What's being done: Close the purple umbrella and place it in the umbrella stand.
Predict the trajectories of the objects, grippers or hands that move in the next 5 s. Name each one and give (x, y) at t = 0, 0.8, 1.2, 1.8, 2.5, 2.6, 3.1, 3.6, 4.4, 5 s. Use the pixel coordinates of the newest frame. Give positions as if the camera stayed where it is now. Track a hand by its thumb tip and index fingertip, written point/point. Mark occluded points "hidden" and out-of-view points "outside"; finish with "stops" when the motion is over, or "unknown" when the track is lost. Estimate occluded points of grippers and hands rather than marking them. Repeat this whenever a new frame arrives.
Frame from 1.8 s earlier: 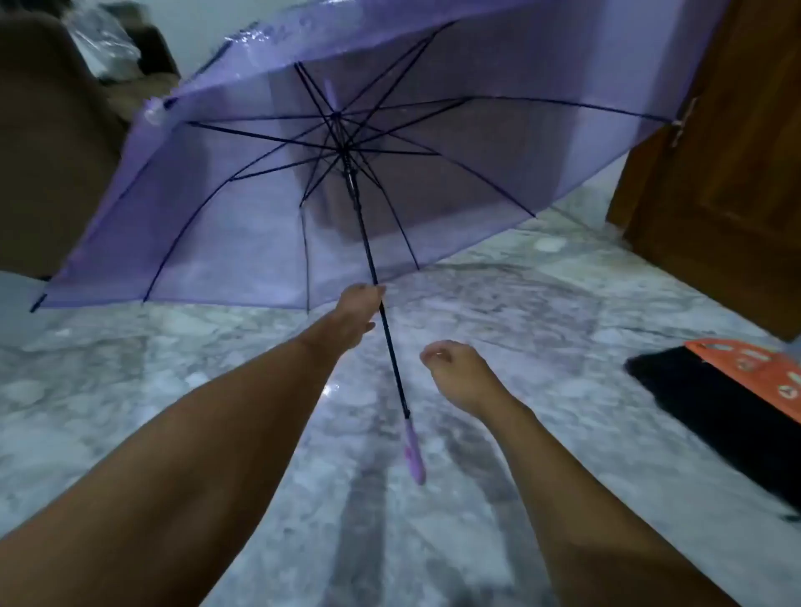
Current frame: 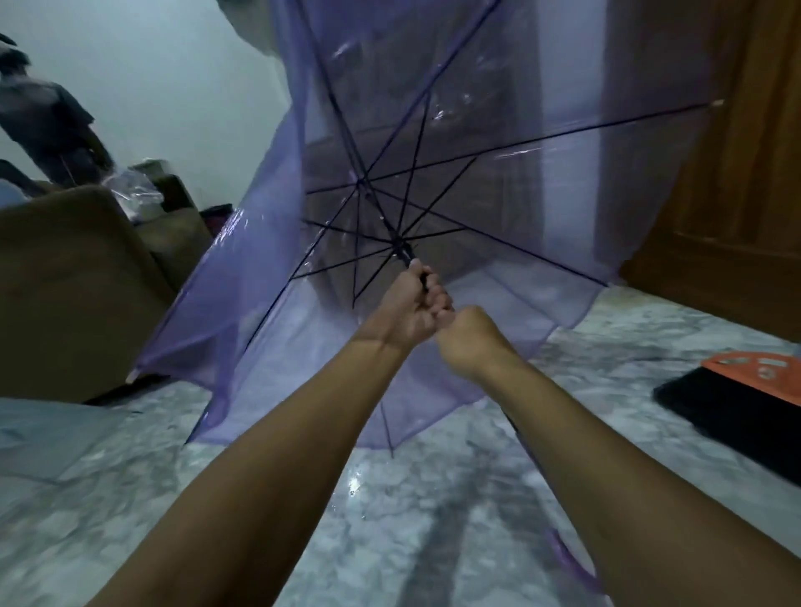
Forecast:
purple umbrella: (400, 232) (377, 226) (358, 232) (389, 225) (436, 225) (433, 227) (423, 224) (420, 240) (504, 220) (594, 268)
left hand: (420, 266)/(428, 278) (407, 255)/(410, 264) (388, 261)/(391, 268) (411, 263)/(413, 276) (449, 268)/(462, 284) (454, 266)/(467, 284) (463, 265)/(480, 277) (453, 272)/(462, 285) (495, 278)/(497, 294) (536, 315)/(540, 331)
right hand: (446, 318)/(451, 336) (433, 314)/(434, 337) (438, 341)/(447, 367) (435, 314)/(446, 339) (464, 290)/(463, 329) (464, 293)/(464, 332) (472, 287)/(469, 316) (466, 296)/(462, 323) (500, 254)/(491, 274) (535, 310)/(521, 313)

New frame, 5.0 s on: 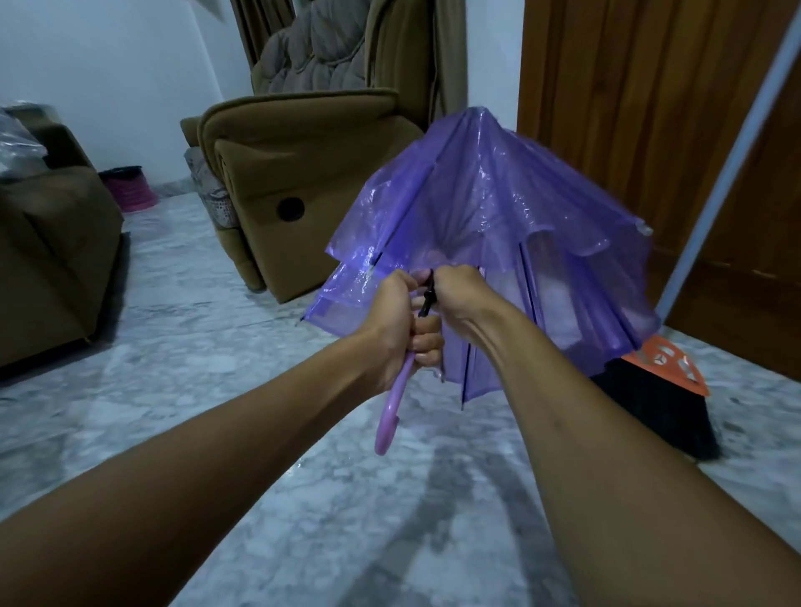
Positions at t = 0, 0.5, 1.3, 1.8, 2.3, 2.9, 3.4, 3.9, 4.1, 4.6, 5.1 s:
purple umbrella: (476, 244) (459, 236) (428, 187) (571, 210) (637, 201) (600, 222) (490, 233) (493, 236) (491, 214) (461, 207) (464, 171)
left hand: (424, 286)/(424, 299) (400, 294)/(403, 296) (383, 271)/(384, 284) (433, 313)/(425, 302) (454, 364)/(439, 378) (441, 296)/(431, 307) (429, 302)/(419, 314) (423, 304)/(419, 315) (429, 297)/(422, 300) (408, 290)/(412, 306) (399, 234)/(407, 282)
right hand: (430, 283)/(414, 285) (405, 267)/(389, 290) (388, 241)/(386, 281) (501, 232)/(489, 242) (534, 232)/(532, 240) (481, 240)/(449, 254) (446, 267)/(418, 281) (445, 274)/(420, 289) (448, 251)/(419, 269) (418, 277)/(404, 304) (438, 264)/(426, 281)

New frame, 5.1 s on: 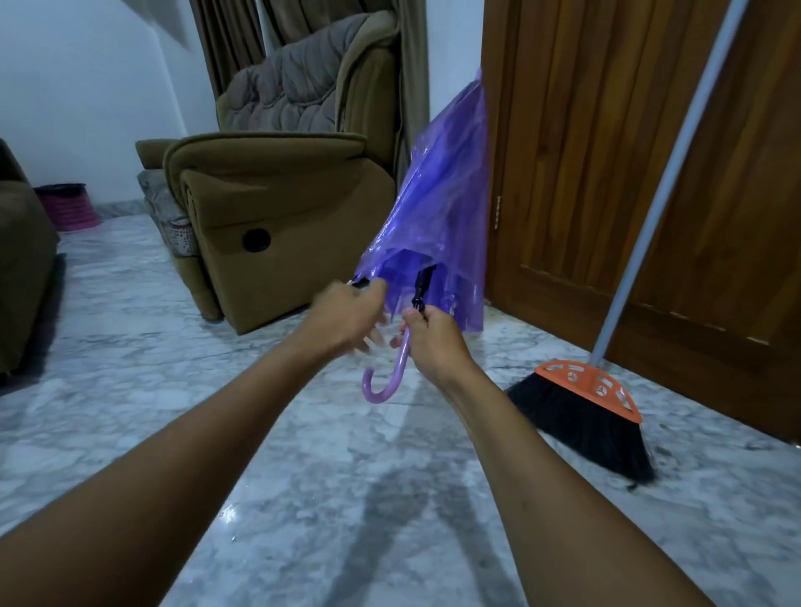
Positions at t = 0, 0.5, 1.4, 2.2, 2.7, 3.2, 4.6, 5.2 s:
purple umbrella: (436, 225) (367, 162) outside hidden hidden hidden hidden hidden
left hand: (378, 280)/(384, 323) (415, 171)/(371, 195) outside unknown
right hand: (412, 306)/(400, 322) (415, 293)/(402, 306) outside unknown

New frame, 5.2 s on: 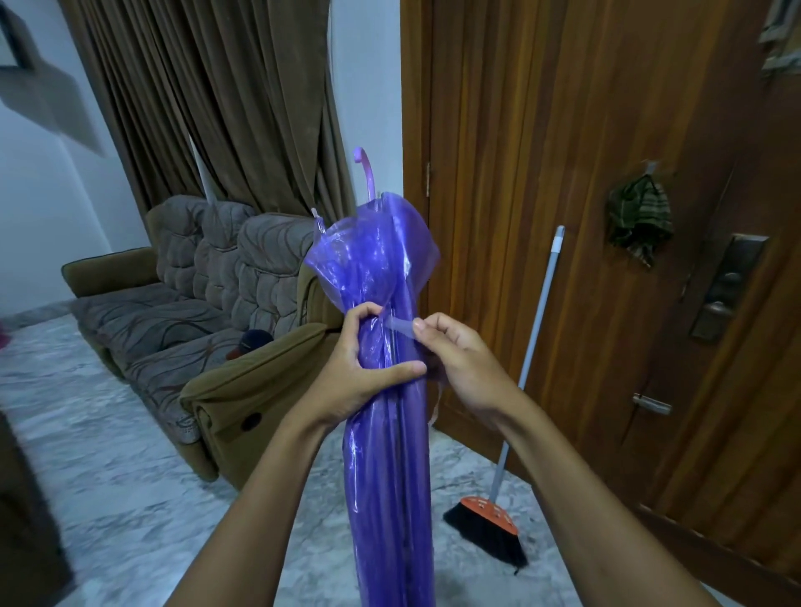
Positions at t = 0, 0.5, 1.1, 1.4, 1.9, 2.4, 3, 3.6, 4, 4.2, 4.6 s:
purple umbrella: (386, 382) (388, 386) (390, 369) (400, 356) (381, 373) (396, 381) (389, 376) (404, 368) (405, 366) (395, 369) (399, 361)
left hand: (421, 371)/(390, 316) (385, 348)/(361, 296) (381, 326)/(355, 290) (406, 354)/(381, 301) (378, 349)/(353, 313) (389, 337)/(382, 302) (405, 357)/(388, 322) (406, 354)/(398, 316) (408, 347)/(408, 317) (428, 376)/(416, 326) (409, 367)/(400, 322)
right hand: (413, 324)/(417, 344) (412, 327)/(411, 342) (414, 303)/(424, 316) (409, 314)/(414, 331) (407, 324)/(410, 329) (408, 320)/(408, 325) (402, 328)/(400, 336) (420, 326)/(412, 332) (414, 322)/(422, 333) (406, 322)/(413, 335) (424, 331)/(413, 335)

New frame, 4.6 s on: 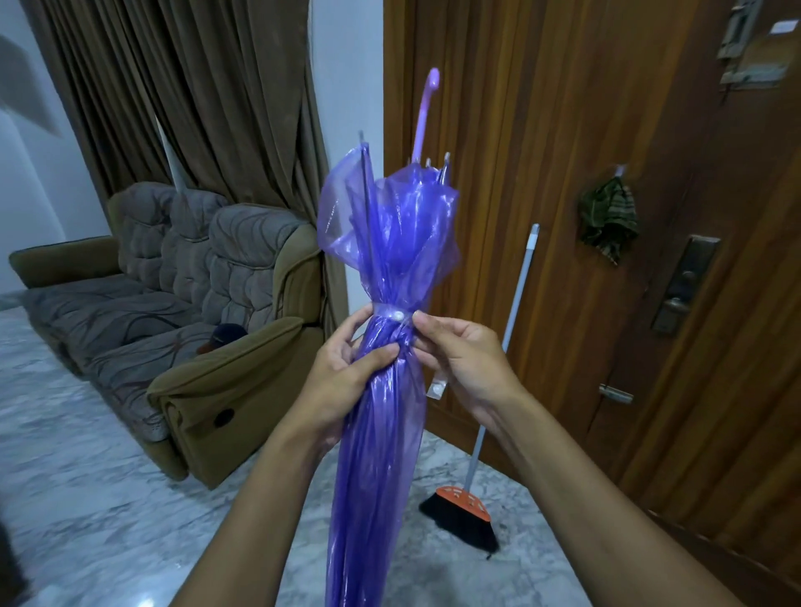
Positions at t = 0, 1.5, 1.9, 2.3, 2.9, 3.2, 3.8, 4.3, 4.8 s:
purple umbrella: (388, 348) (402, 340) (400, 332) (390, 314) (396, 314) (395, 309) (365, 307) (374, 321) (386, 318)
left hand: (398, 354)/(390, 309) (414, 358)/(399, 318) (385, 344)/(391, 306) (399, 346)/(385, 290) (399, 335)/(385, 294) (401, 326)/(382, 275) (377, 329)/(370, 289) (378, 325)/(360, 280) (379, 324)/(370, 279)
right hand: (414, 318)/(402, 322) (424, 319)/(421, 323) (406, 318)/(417, 321) (408, 317)/(404, 311) (410, 304)/(413, 310) (402, 295)/(415, 300) (395, 299)/(387, 293) (401, 298)/(392, 292) (408, 297)/(397, 293)

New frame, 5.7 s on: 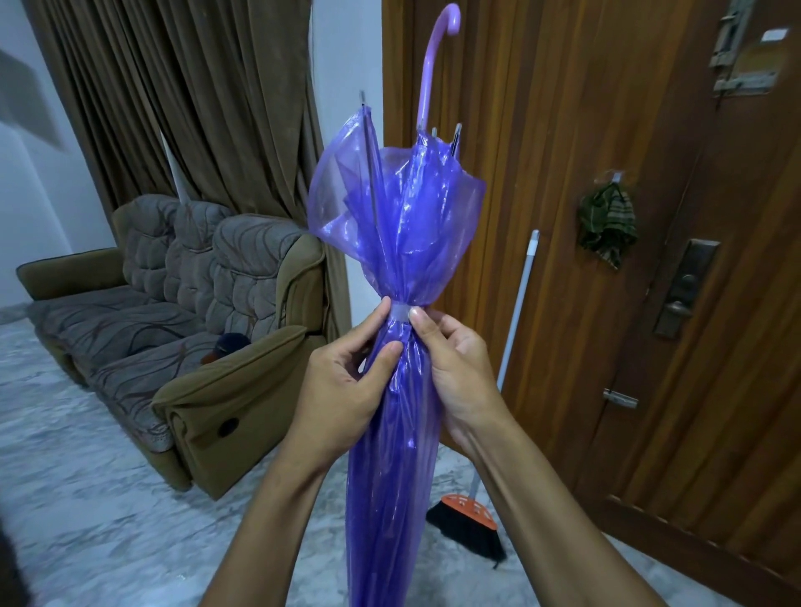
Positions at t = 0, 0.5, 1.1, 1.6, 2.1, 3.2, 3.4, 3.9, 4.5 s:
purple umbrella: (400, 328) (436, 324) (736, 390) outside outside outside outside outside outside
left hand: (398, 347)/(388, 296) (429, 338)/(422, 301) (722, 364)/(708, 354) outside outside outside outside outside outside
right hand: (410, 315)/(400, 312) (438, 343)/(447, 312) (728, 402)/(751, 372) outside outside outside outside outside outside

